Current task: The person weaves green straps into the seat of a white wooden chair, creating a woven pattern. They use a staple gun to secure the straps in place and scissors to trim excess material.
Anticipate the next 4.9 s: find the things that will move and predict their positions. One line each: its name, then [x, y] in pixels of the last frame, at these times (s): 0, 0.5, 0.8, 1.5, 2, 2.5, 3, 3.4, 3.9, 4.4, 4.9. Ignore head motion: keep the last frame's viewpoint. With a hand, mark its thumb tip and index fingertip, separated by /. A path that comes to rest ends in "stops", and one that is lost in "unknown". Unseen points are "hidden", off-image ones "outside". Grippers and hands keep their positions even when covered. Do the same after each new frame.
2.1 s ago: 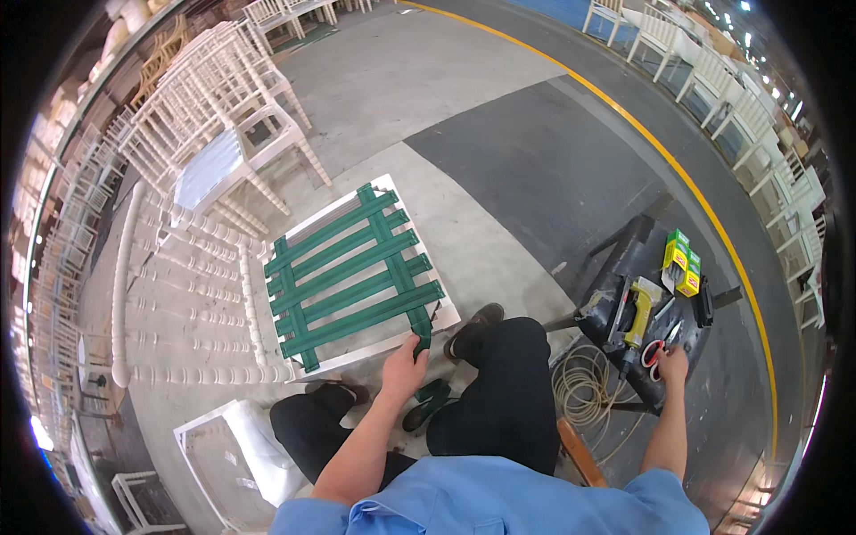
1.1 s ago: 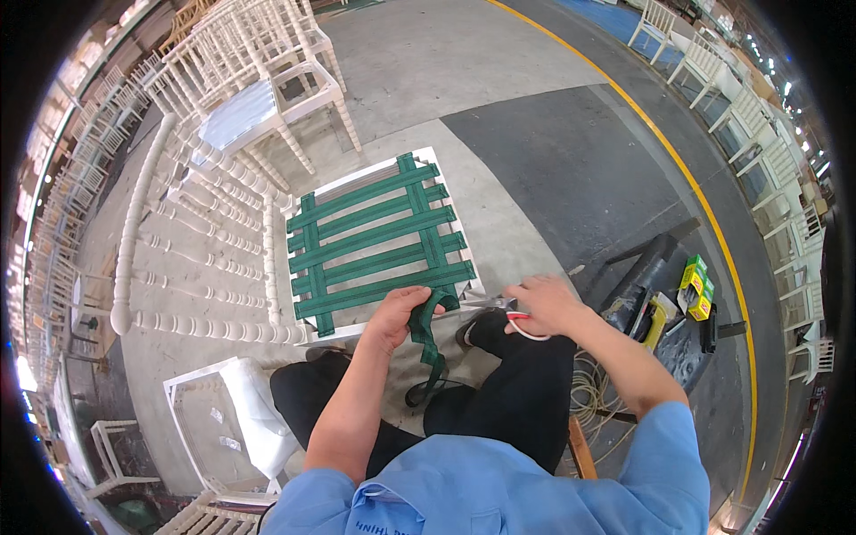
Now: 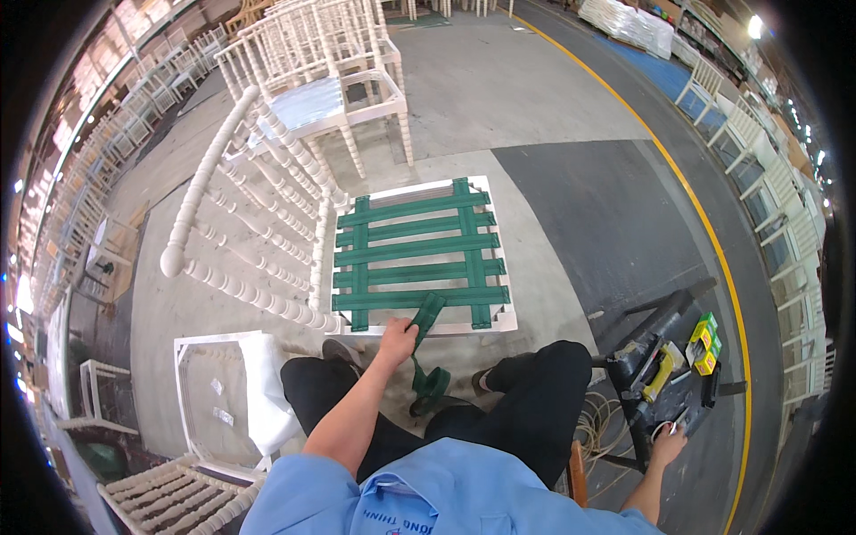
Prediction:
red and white scissors: [671, 425] [665, 385] stops
long green webbing strap: [421, 334] [430, 337] [422, 348] [431, 335] [423, 302] [425, 286] [423, 273] [424, 272] [422, 275] [420, 262] [421, 274]
left hand: [417, 326]/[415, 327] [428, 337]/[423, 342] [414, 322]/[424, 324] [427, 324]/[433, 317] [403, 262]/[416, 265] [399, 244]/[415, 242] [402, 225]/[404, 228] [417, 232]/[418, 238] [414, 231]/[414, 236] [400, 247]/[408, 250] [456, 380]/[454, 382]
right hand: [668, 422]/[681, 420] [642, 309]/[653, 300] [605, 292]/[611, 283] [421, 301]/[427, 297] [421, 254]/[420, 247] [426, 247]/[429, 244] [422, 219]/[425, 219] [423, 222]/[428, 221] [406, 215]/[415, 227] [422, 192]/[424, 194] [417, 204]/[416, 205]

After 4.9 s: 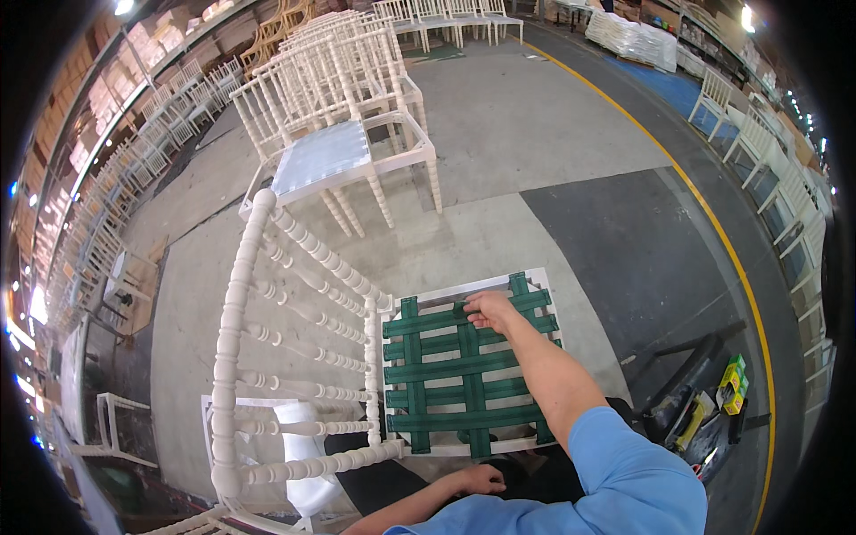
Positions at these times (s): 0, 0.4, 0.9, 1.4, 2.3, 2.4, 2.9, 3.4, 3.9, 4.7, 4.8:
yellow pneumatic staple gun: [693, 420] [693, 420] [693, 420] [693, 420] [693, 420] [693, 420] [693, 420] [695, 417] [667, 355] [481, 294] [480, 295]
left hand: [509, 487]/[506, 484] [454, 310]/[443, 304] [453, 301]/[455, 296] [458, 299]/[460, 305] [467, 313]/[460, 291] stops
right hand: [468, 302]/[466, 301] [471, 302]/[471, 307] [468, 304]/[469, 300] [468, 307]/[468, 300] [468, 288]/[469, 288] [468, 287]/[470, 285] [688, 389]/[691, 395] [688, 420]/[691, 424] [661, 344]/[664, 337] [467, 282]/[475, 290] [467, 283]/[476, 291]

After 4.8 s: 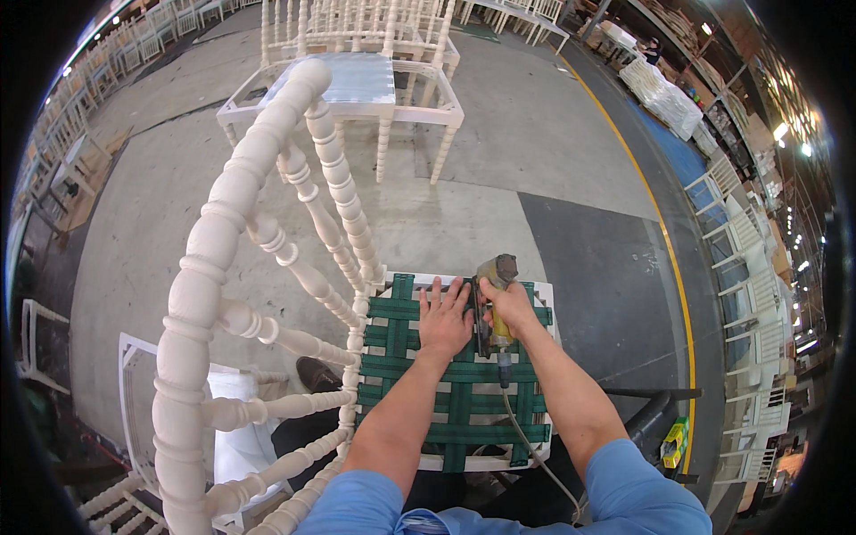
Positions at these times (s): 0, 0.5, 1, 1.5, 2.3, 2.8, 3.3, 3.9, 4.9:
yellow pneumatic staple gun: [496, 297] [492, 298] [485, 300] [496, 301] [618, 483] [632, 485] stops
long green webbing strap: [461, 387] [462, 386] [462, 388] [463, 387] [477, 373] [477, 373] [457, 390] [459, 393] [458, 407]
right hand: [480, 278]/[483, 288] [475, 277]/[477, 287] [469, 281]/[471, 290] [478, 282]/[481, 292] [618, 475]/[614, 474] [643, 462]/[645, 463] [646, 471]/[662, 464] [608, 462]/[625, 442] [442, 447]/[437, 451]

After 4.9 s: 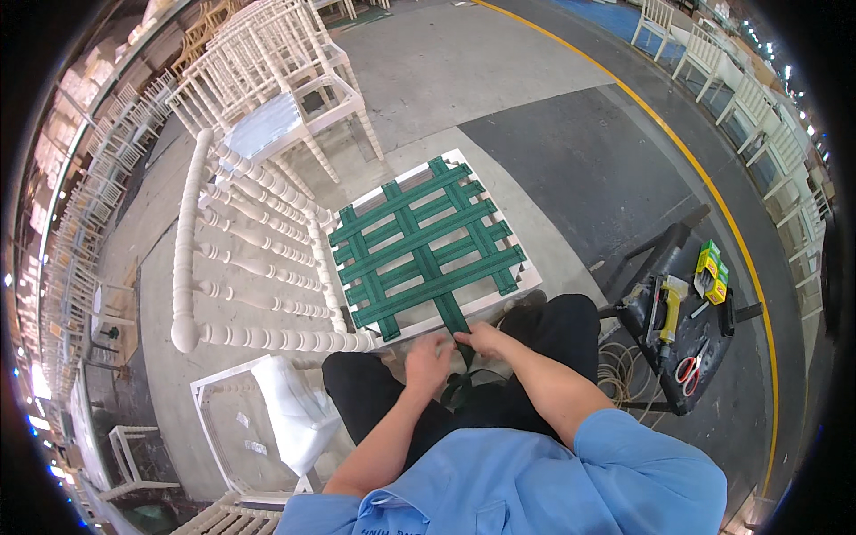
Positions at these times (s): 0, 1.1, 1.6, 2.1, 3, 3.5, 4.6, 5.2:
yellow pneumatic staple gun: [667, 308] [667, 308] [667, 308] [667, 308] [667, 308] [667, 308] [667, 308] [645, 282]
left hand: [457, 346]/[441, 336] [462, 329]/[436, 327] [460, 335]/[435, 330] [378, 364]/[399, 349] [436, 360]/[454, 364] [443, 346]/[458, 340] [438, 319]/[446, 313] [454, 309]/[457, 305]
right hand: [449, 334]/[452, 343] [473, 327]/[452, 344] [472, 294]/[451, 297] [469, 296]/[449, 299] [477, 288]/[459, 292] [481, 300]/[464, 301] [670, 316]/[679, 322] [639, 273]/[645, 266]

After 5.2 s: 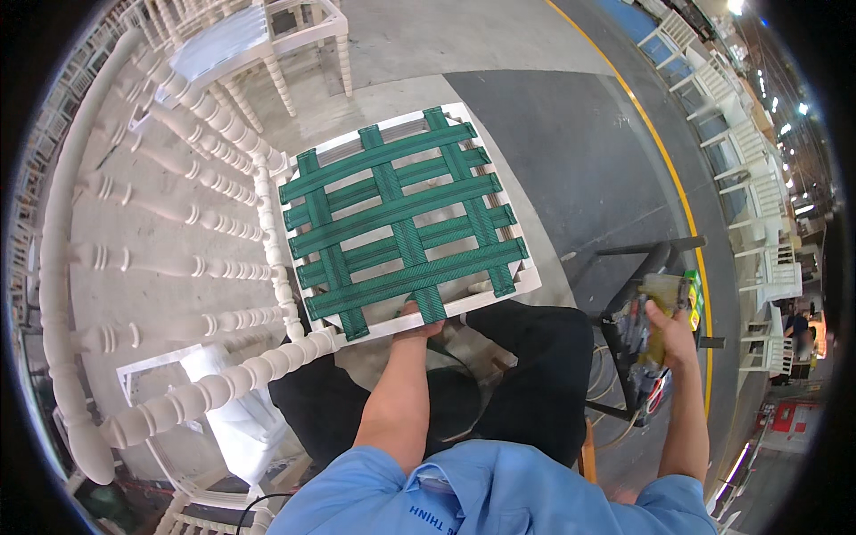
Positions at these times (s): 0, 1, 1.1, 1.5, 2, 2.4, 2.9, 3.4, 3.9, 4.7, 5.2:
yellow pneumatic staple gun: [653, 318] [467, 339] [464, 340] [464, 345] [514, 347] [491, 340] [474, 334] [467, 335] [570, 316] [653, 326] [653, 326]
long green webbing strap: [415, 261] [430, 250] [430, 251] [430, 250] [434, 300] [412, 327] [418, 327] [413, 333] [427, 333] [430, 352] [429, 361]
left hand: [421, 289]/[426, 285] [432, 288]/[441, 288] [434, 291]/[443, 290] [427, 291]/[437, 291] [447, 348]/[444, 339] [411, 288]/[421, 288] [419, 282]/[429, 286] [420, 281]/[424, 287] [428, 306]/[427, 304] [427, 337]/[414, 319] [419, 325]/[423, 329]
right hand: [646, 305]/[649, 296] [450, 336]/[458, 338] [446, 338]/[454, 340] [443, 343]/[452, 339] [495, 336]/[495, 333] [467, 334]/[469, 329] [452, 331]/[461, 328] [443, 335]/[453, 332] [556, 314]/[558, 308] [660, 338]/[652, 350] [656, 391]/[663, 386]

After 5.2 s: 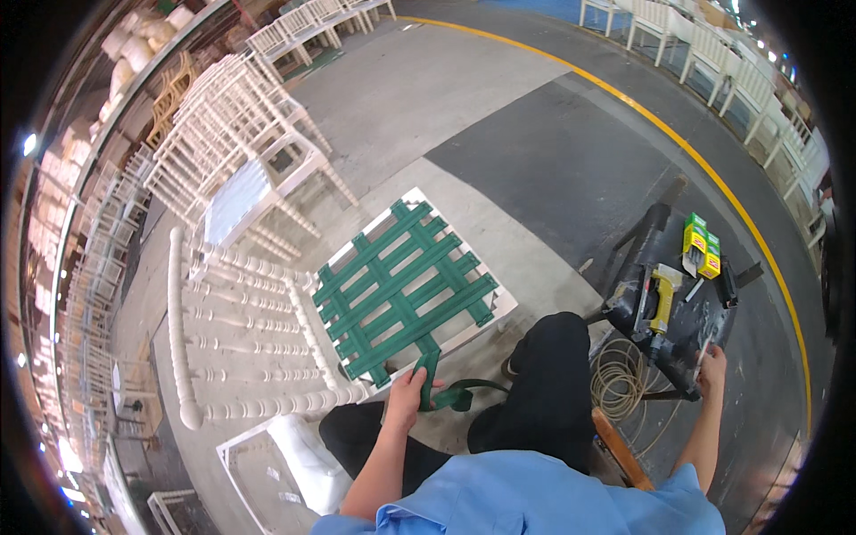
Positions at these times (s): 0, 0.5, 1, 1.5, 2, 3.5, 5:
red and white scissors: [702, 358] [493, 348] [457, 348] [659, 325] [691, 324] [691, 324] hidden
long green webbing strap: [441, 392] [433, 373] [429, 384] [428, 390] [437, 391] [428, 354] [393, 336]
left hand: [422, 365]/[431, 369] [402, 341]/[411, 347] [407, 347]/[416, 352] [412, 366]/[417, 363] [417, 361]/[419, 360] [394, 340]/[396, 332] [354, 296]/[362, 291]
right hand: [697, 353]/[708, 344] [503, 366]/[492, 333] [475, 354]/[456, 342] [661, 321]/[674, 319] [647, 324]/[660, 307] [385, 323]/[395, 331] [367, 286]/[371, 282]

